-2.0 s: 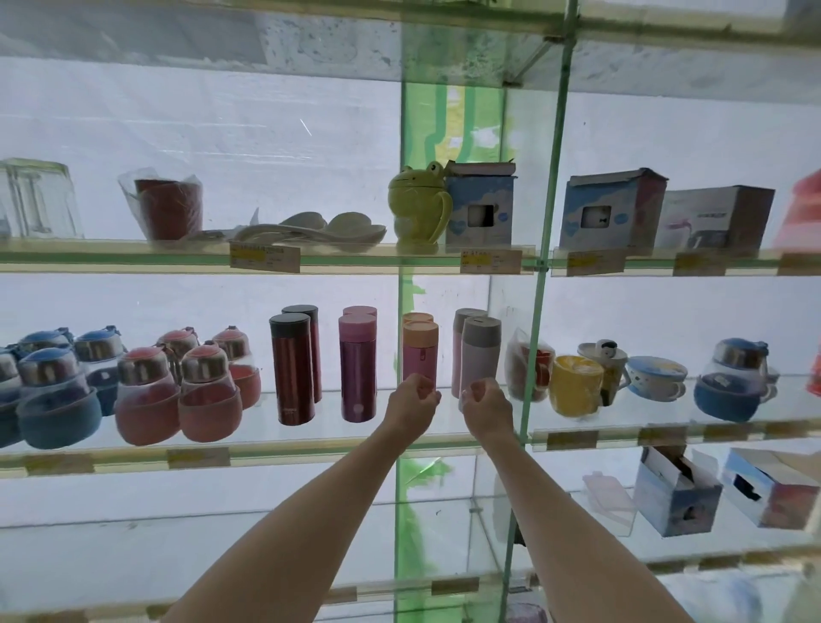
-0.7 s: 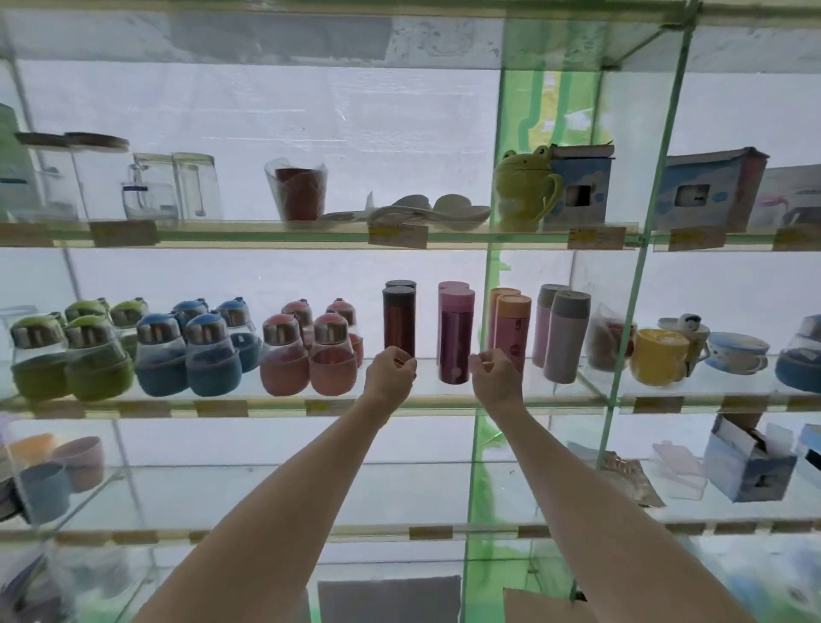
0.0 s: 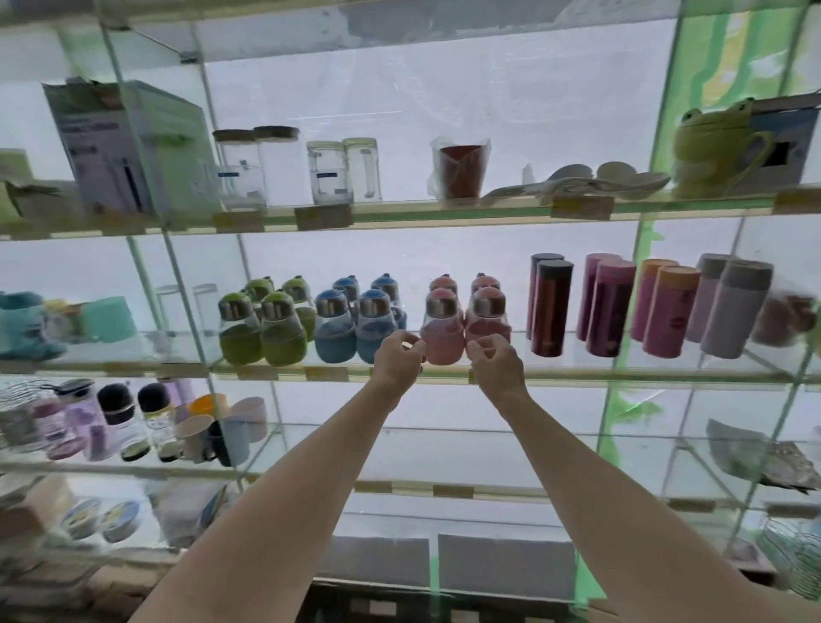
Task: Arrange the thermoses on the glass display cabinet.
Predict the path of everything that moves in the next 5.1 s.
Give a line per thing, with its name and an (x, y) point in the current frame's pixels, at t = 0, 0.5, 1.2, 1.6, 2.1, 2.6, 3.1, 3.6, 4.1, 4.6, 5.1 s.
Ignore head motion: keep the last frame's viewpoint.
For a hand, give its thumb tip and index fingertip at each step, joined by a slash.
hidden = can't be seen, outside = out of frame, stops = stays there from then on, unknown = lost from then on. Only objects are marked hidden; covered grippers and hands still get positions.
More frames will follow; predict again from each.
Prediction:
left hand: (420, 342)/(422, 346) (349, 326)/(352, 328) (320, 324)/(321, 328) (315, 324)/(315, 326) (340, 307)/(328, 282) (345, 299)/(336, 292) (345, 298)/(333, 293) (346, 300)/(333, 292) (347, 301)/(333, 293) (351, 307)/(332, 296) (351, 308)/(331, 298)
right hand: (472, 344)/(473, 349) (397, 329)/(398, 333) (364, 329)/(365, 328) (358, 330)/(361, 329) (366, 298)/(370, 286) (364, 311)/(369, 292) (365, 310)/(370, 293) (364, 312)/(366, 293) (364, 315)/(367, 293) (365, 318)/(387, 296) (364, 316)/(389, 298)

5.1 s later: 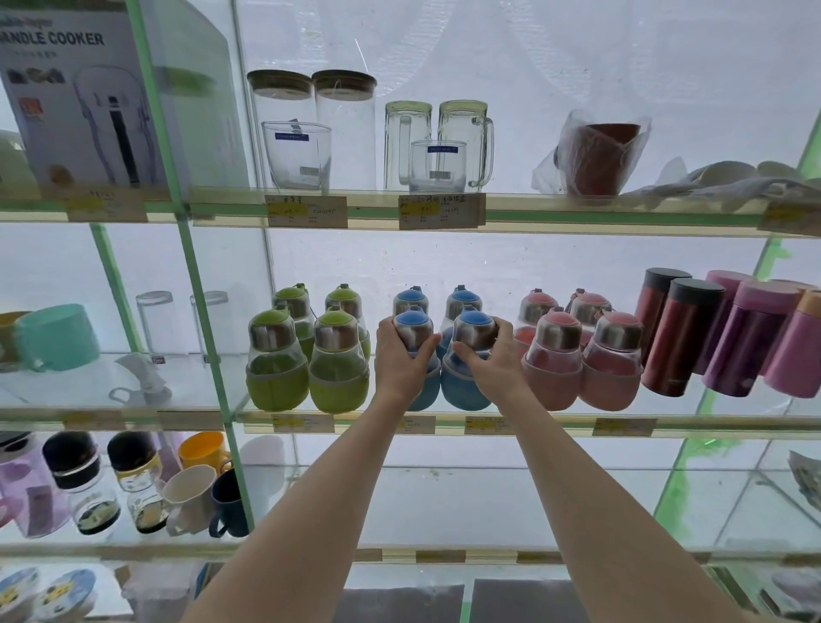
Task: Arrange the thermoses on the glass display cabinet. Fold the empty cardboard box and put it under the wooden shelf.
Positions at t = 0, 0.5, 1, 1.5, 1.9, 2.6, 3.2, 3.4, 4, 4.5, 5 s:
left hand: (438, 334)/(405, 320) (438, 336)/(406, 321) (402, 297)/(387, 296) (406, 295)/(404, 297) (418, 294)/(410, 307) (415, 295)/(405, 305) (408, 287)/(407, 291) (400, 292)/(397, 299) (422, 294)/(423, 292) (526, 343)/(522, 342) (630, 407)/(633, 403)
right hand: (453, 345)/(481, 320) (450, 346)/(482, 322) (471, 289)/(493, 294) (468, 290)/(469, 292) (460, 301)/(469, 311) (456, 298)/(471, 312) (473, 276)/(479, 296) (476, 270)/(480, 294) (495, 292)/(501, 302) (561, 338)/(569, 344) (672, 424)/(680, 429)

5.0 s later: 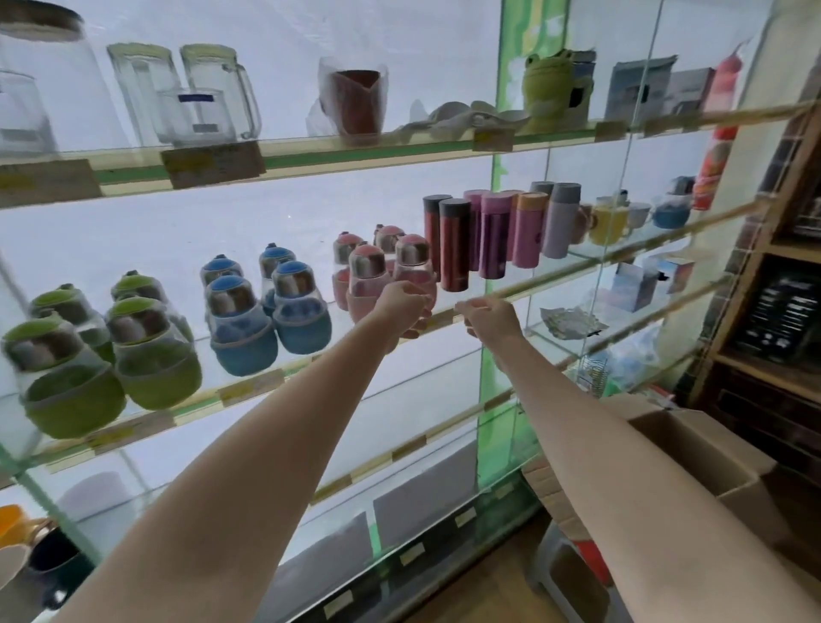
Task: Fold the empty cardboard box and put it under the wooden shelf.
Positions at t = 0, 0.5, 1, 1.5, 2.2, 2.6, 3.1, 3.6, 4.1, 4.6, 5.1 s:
cardboard box with green top and red sides: (686, 465) (686, 465) (686, 465) (686, 465) (628, 434) (638, 443) (640, 448) (643, 439) (656, 447) (663, 457) (659, 455)
left hand: (426, 300)/(428, 298) (511, 353)/(509, 353) (554, 405)/(554, 406) (557, 443)/(559, 446) (538, 469)/(559, 457) (557, 486)/(561, 481) (565, 489)/(567, 490) (592, 466)/(588, 467) (614, 462)/(606, 454) (613, 471)/(612, 474) (681, 430)/(677, 434)
right hand: (455, 304)/(462, 307) (524, 356)/(528, 360) (568, 422)/(571, 427) (574, 479)/(578, 482) (593, 527)/(601, 533) (618, 543)/(626, 544) (632, 557)/(641, 555) (665, 522)/(664, 528) (671, 507)/(686, 521) (662, 499)/(660, 499) (725, 445)/(725, 446)

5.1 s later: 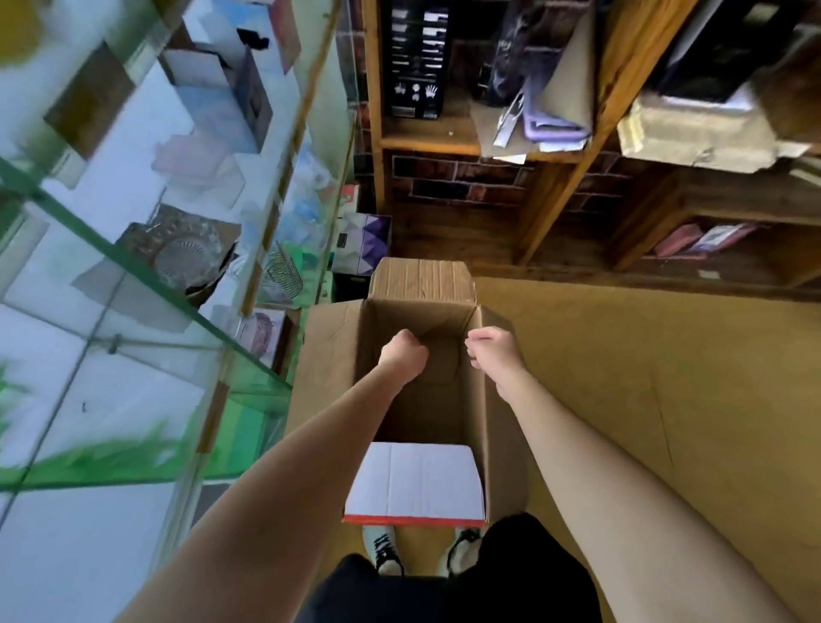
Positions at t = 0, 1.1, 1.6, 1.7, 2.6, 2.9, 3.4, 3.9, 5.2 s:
cardboard box with green top and red sides: (417, 401) (444, 384) (450, 373) (448, 376) (430, 397) (414, 402) (413, 398) (414, 402) (446, 410)
left hand: (420, 348)/(417, 346) (460, 282)/(453, 282) (416, 251)/(392, 266) (414, 270)/(387, 280) (407, 342)/(397, 341) (361, 382)/(355, 381) (296, 447)/(281, 431) (280, 415)/(280, 424) (463, 382)/(471, 385)
right hand: (471, 344)/(467, 338) (471, 283)/(472, 283) (472, 260)/(467, 282) (466, 277)/(463, 289) (424, 327)/(427, 330) (384, 360)/(388, 371) (335, 424)/(335, 431) (345, 415)/(344, 422) (500, 388)/(491, 385)

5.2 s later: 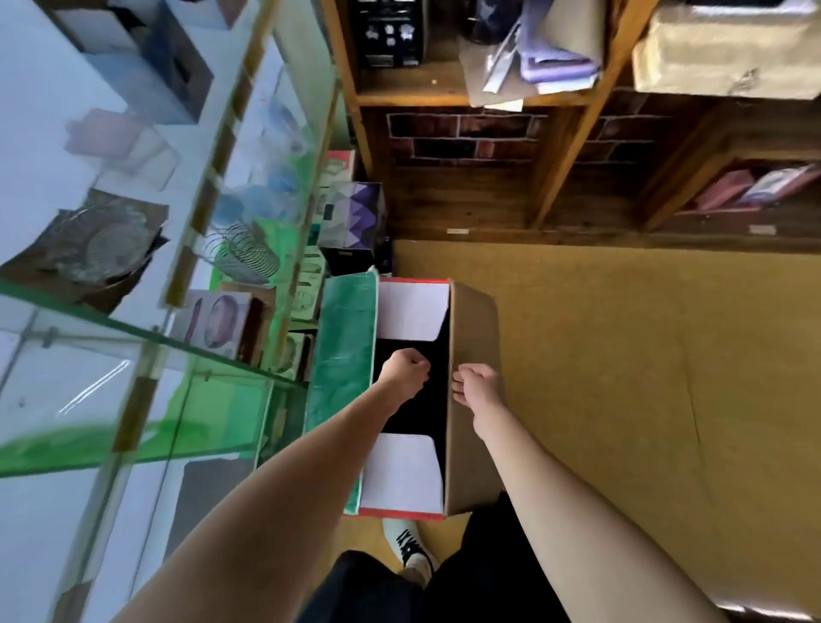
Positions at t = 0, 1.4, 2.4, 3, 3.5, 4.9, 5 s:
cardboard box with green top and red sides: (410, 396) (389, 400) (378, 398) (382, 399) (413, 375) (518, 222) (512, 216)
left hand: (423, 367)/(432, 371) (413, 351)/(419, 355) (349, 376)/(330, 347) (364, 378)/(314, 370) (396, 352)/(343, 338) (502, 197)/(450, 201) (495, 192)/(445, 196)
right hand: (465, 374)/(458, 370) (457, 344)/(455, 358) (406, 380)/(436, 364) (390, 384)/(450, 383) (427, 358)/(489, 360) (534, 200)/(579, 198) (527, 194)/(572, 193)

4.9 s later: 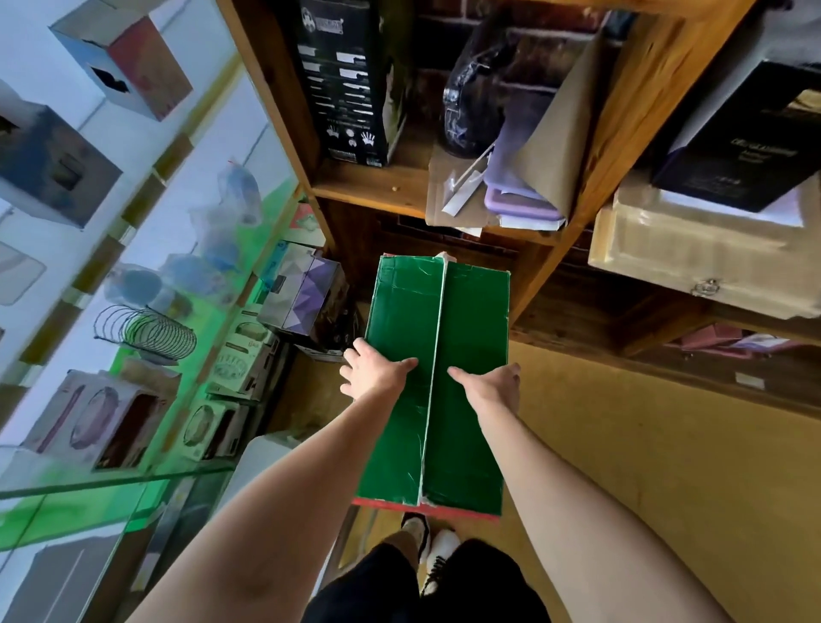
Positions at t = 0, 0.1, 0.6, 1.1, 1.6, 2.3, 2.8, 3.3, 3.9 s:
cardboard box with green top and red sides: (434, 382) (432, 368) (430, 336) (433, 312) (434, 292) (435, 294) (433, 282) (432, 274) (432, 275)
left hand: (414, 358)/(361, 345) (413, 346)/(361, 334) (414, 319)/(370, 314) (420, 301)/(385, 298) (423, 277)/(394, 271) (429, 280)/(419, 266) (430, 267)/(422, 252) stops
right hand: (450, 368)/(506, 371) (448, 355)/(502, 359) (445, 325)/(491, 327) (447, 305)/(481, 304) (447, 282)/(477, 280) (447, 283)/(466, 269) (448, 271)/(469, 259) (447, 263)/(468, 252) (447, 264)/(468, 252)

